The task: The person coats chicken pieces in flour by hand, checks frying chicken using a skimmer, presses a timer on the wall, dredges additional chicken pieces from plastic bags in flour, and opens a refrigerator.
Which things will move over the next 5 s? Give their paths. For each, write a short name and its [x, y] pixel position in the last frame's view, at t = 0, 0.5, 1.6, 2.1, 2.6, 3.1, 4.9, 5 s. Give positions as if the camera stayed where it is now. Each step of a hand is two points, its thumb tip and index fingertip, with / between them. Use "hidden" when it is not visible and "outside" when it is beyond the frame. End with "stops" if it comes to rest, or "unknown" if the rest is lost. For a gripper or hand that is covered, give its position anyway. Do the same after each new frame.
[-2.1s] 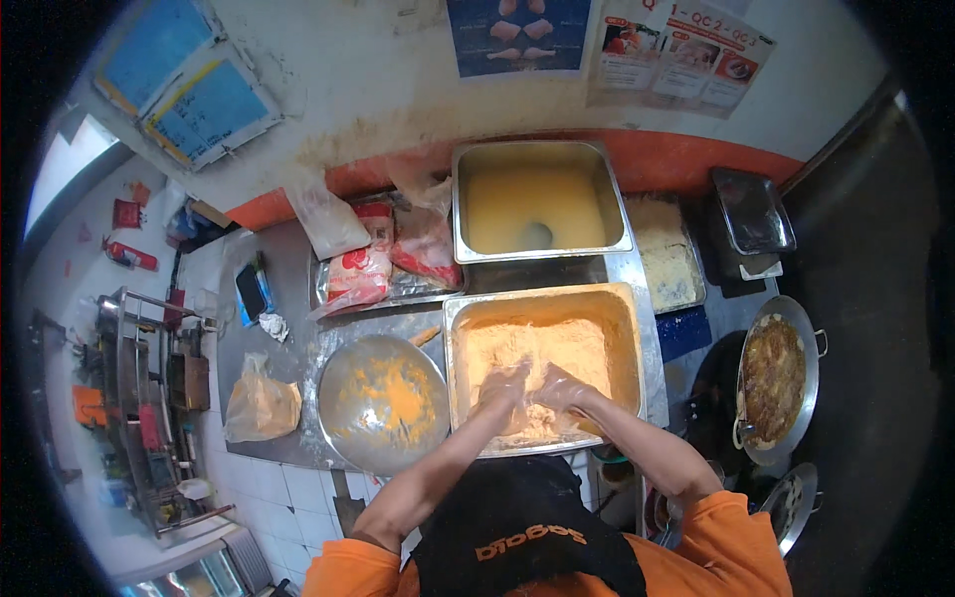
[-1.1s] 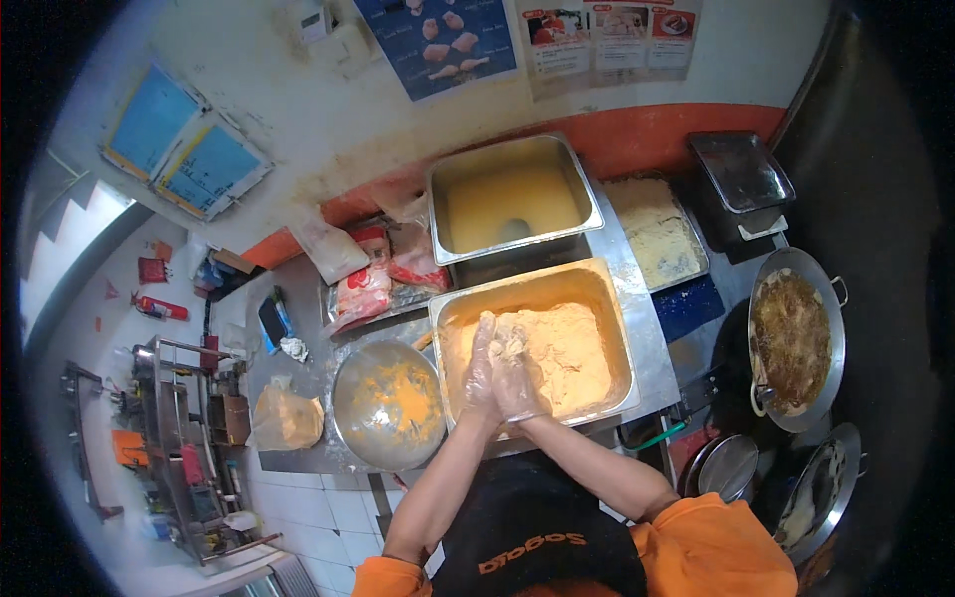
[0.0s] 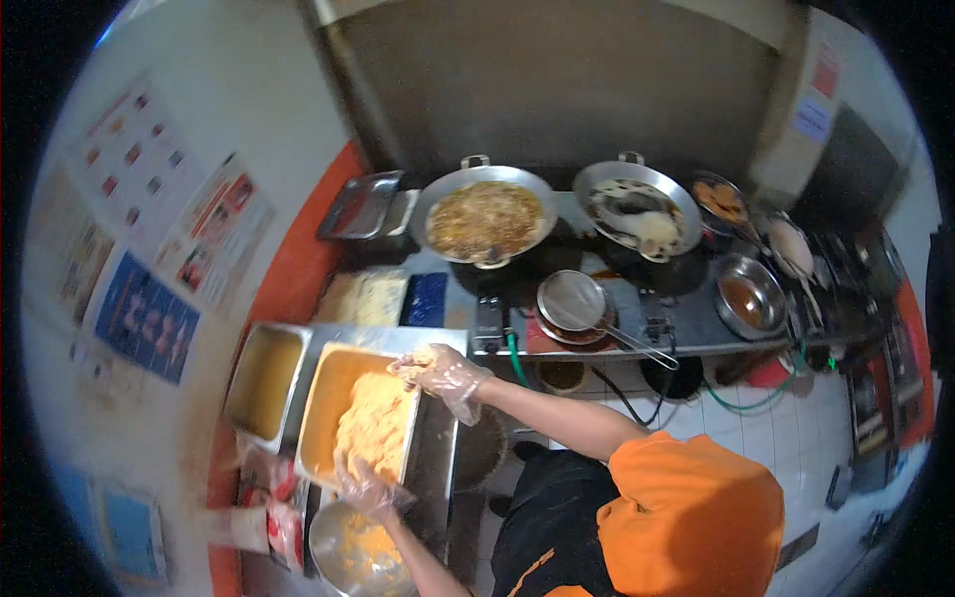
round mesh skimmer with long handle: [573, 301] [573, 301] [573, 301] [573, 301] [576, 298] [597, 263] [623, 211] [623, 212]
left hand: [359, 455]/[341, 449] [383, 442]/[362, 432] [417, 475]/[393, 474] [419, 466]/[396, 465] [409, 460]/[388, 460] [383, 442]/[363, 444] [375, 449]/[355, 453] [373, 453]/[354, 457]
right hand: [408, 374]/[400, 365] [680, 326]/[682, 329] [643, 349]/[648, 350] [647, 347]/[654, 350] [643, 347]/[637, 353] [692, 325]/[683, 316] [687, 247]/[691, 249] [686, 247]/[690, 248]

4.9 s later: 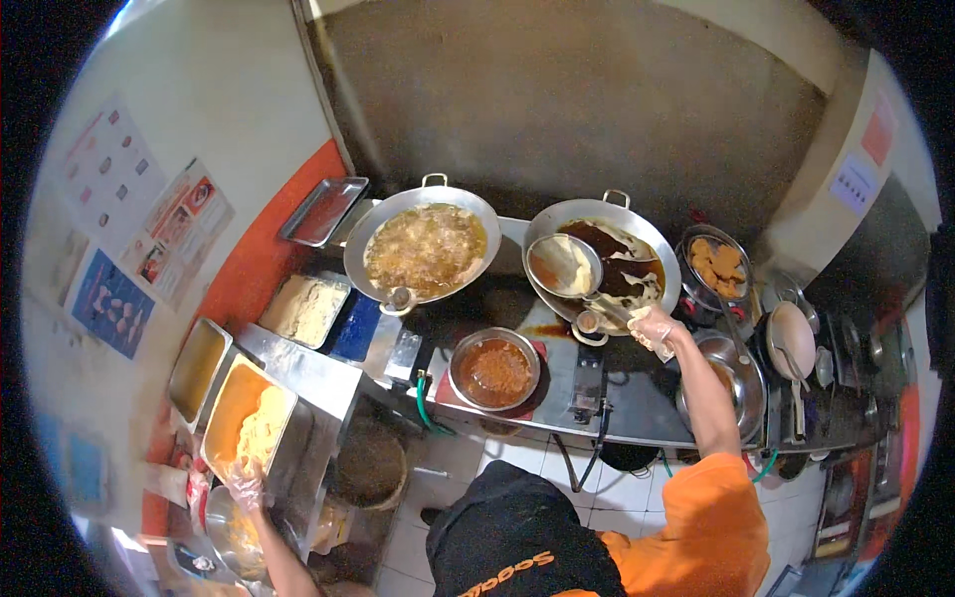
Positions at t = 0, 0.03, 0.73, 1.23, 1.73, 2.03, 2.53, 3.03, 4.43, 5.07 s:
round mesh skimmer with long handle: [566, 266] [565, 266] [510, 355] [520, 356] [485, 354] stops
handful of flour-coated chicken: hidden hidden hidden hidden hidden hidden [279, 410] [266, 423] [591, 247] hidden
left hand: [259, 455]/[247, 453] [258, 457]/[246, 456] [260, 450]/[249, 450] [231, 462]/[215, 450] [231, 462]/[216, 454] [242, 461]/[224, 450] [241, 462]/[227, 450] [243, 463]/[233, 453] [256, 484]/[250, 478] [245, 466]/[226, 453]
right hand: [634, 323]/[638, 327] [632, 323]/[637, 327] [602, 415]/[608, 420] [587, 417]/[583, 396] [395, 359]/[390, 348] [280, 408]/[267, 391] [282, 426]/[273, 415] [264, 423]/[266, 422] [596, 241]/[599, 237] [266, 440]/[257, 414]

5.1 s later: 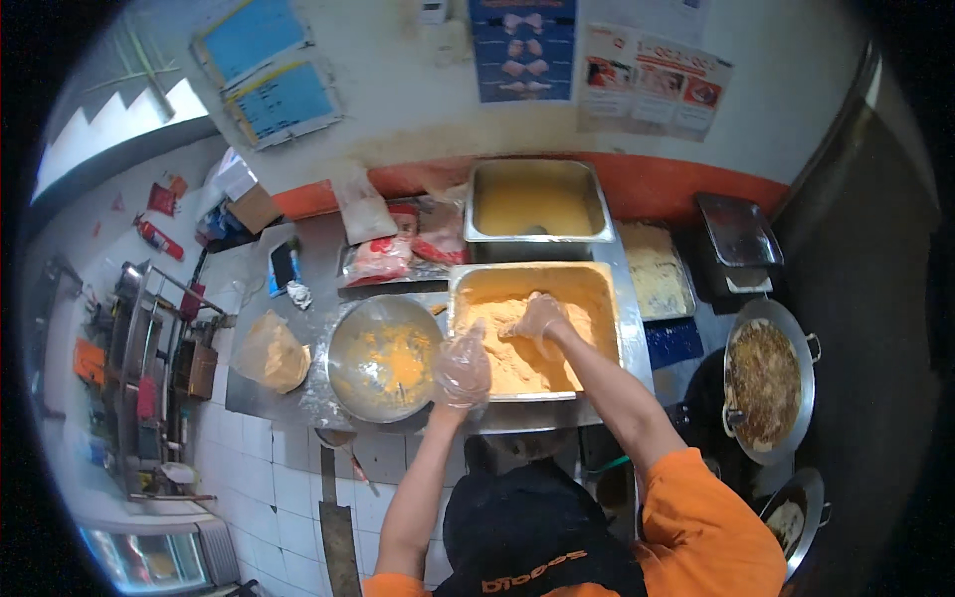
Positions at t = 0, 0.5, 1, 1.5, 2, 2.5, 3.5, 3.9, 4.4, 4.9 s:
handful of flour-coated chicken: hidden [530, 305] [543, 311] [588, 300] [769, 481] hidden hidden hidden hidden hidden
handful of flour-coated chicken: hidden hidden hidden hidden hidden hidden [518, 336] [516, 332] [529, 325] [612, 317]
left hand: [482, 347]/[484, 320] [478, 346]/[480, 321] [484, 346]/[488, 324] [493, 351]/[491, 337] [452, 339]/[444, 311] [446, 366]/[449, 352] [473, 344]/[473, 315] [470, 343]/[473, 319] [468, 346]/[474, 324] [463, 356]/[467, 336]
right hand: [513, 329]/[530, 297] [532, 320]/[527, 302] [536, 319]/[541, 304] [586, 294]/[588, 285] [774, 482]/[782, 478] [800, 491]/[800, 492] [517, 348]/[511, 331] [517, 341]/[518, 326] [534, 336]/[536, 326] [620, 332]/[621, 329]

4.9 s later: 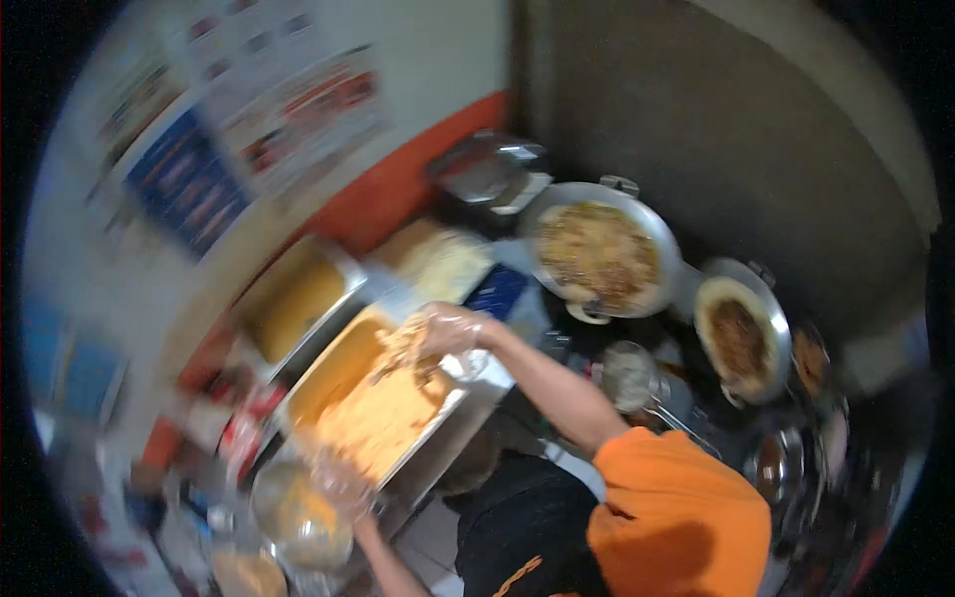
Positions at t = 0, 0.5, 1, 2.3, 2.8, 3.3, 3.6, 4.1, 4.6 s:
handful of flour-coated chicken: [403, 346] [714, 327] hidden hidden hidden hidden hidden hidden hidden
handful of flour-coated chicken: hidden hidden hidden [348, 398] [374, 423] [338, 436] [351, 407] [365, 391] [381, 354]
left hand: [348, 466]/[335, 450] [325, 459]/[312, 443] [326, 485]/[315, 470] [333, 464]/[310, 445] [337, 464]/[314, 447] [339, 468]/[316, 447] [335, 465]/[313, 445] [336, 464]/[314, 447] [346, 458]/[331, 444]
right hand: [420, 352]/[420, 347] [726, 355]/[722, 332] [703, 241]/[700, 235] [372, 406]/[338, 397] [391, 425]/[383, 421] [347, 444]/[336, 431] [354, 413]/[346, 401] [366, 392]/[359, 384] [385, 352]/[377, 346]

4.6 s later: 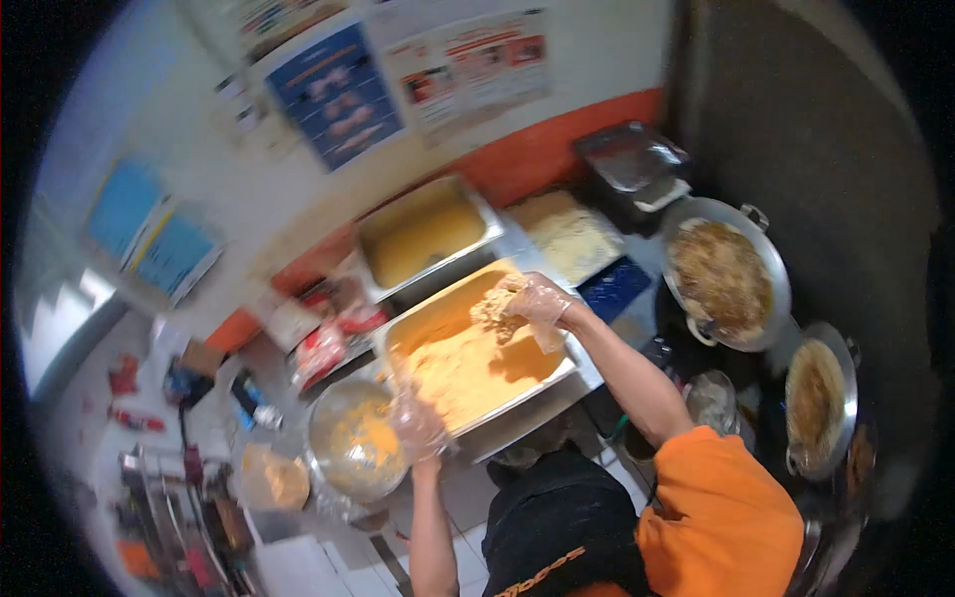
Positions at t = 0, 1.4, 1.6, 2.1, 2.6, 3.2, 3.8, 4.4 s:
handful of flour-coated chicken: hidden hidden hidden hidden [478, 333] [474, 349] [506, 303] [806, 417]
left hand: [425, 400]/[416, 381] [419, 403]/[412, 383] [409, 395]/[397, 369] [413, 395]/[391, 373] [414, 400]/[392, 374] [417, 403]/[402, 377] [438, 391]/[423, 368] [430, 374]/[419, 351]
right hand: [502, 308]/[494, 300] [841, 321]/[844, 316] [731, 242]/[726, 233] [443, 399]/[437, 383] [473, 331]/[474, 327] [478, 350]/[477, 342] [525, 313]/[529, 311] [812, 412]/[814, 417]

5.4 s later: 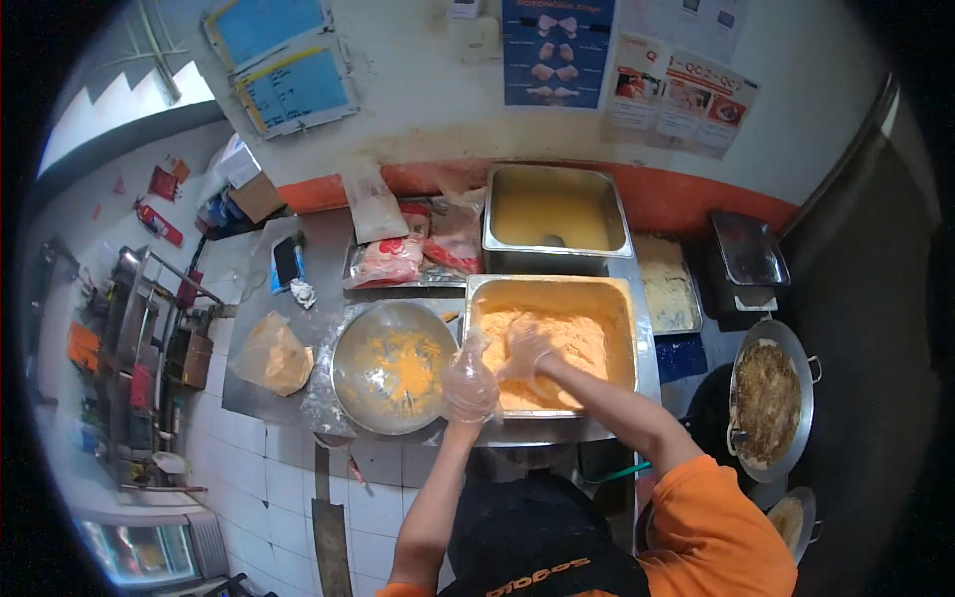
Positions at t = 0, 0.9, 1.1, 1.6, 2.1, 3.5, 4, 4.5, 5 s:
crumpled clear plastic bag: [464, 200] [464, 200] [464, 200] [464, 200] [464, 200] [464, 200] [464, 200] [413, 202] [434, 186]
left hand: [477, 360]/[475, 332] [489, 358]/[491, 332] [483, 359]/[483, 331] [485, 373]/[483, 337] [484, 364]/[484, 329] [498, 366]/[508, 336] [466, 284]/[465, 266] [415, 185]/[412, 186] [418, 176]/[420, 168]
right hand: [500, 376]/[514, 324] [530, 350]/[545, 318] [507, 393]/[505, 370] [540, 396]/[553, 394] [525, 344]/[546, 339] [580, 316]/[587, 296] [570, 338]/[569, 330] [507, 341]/[515, 321] [441, 230]/[499, 186]

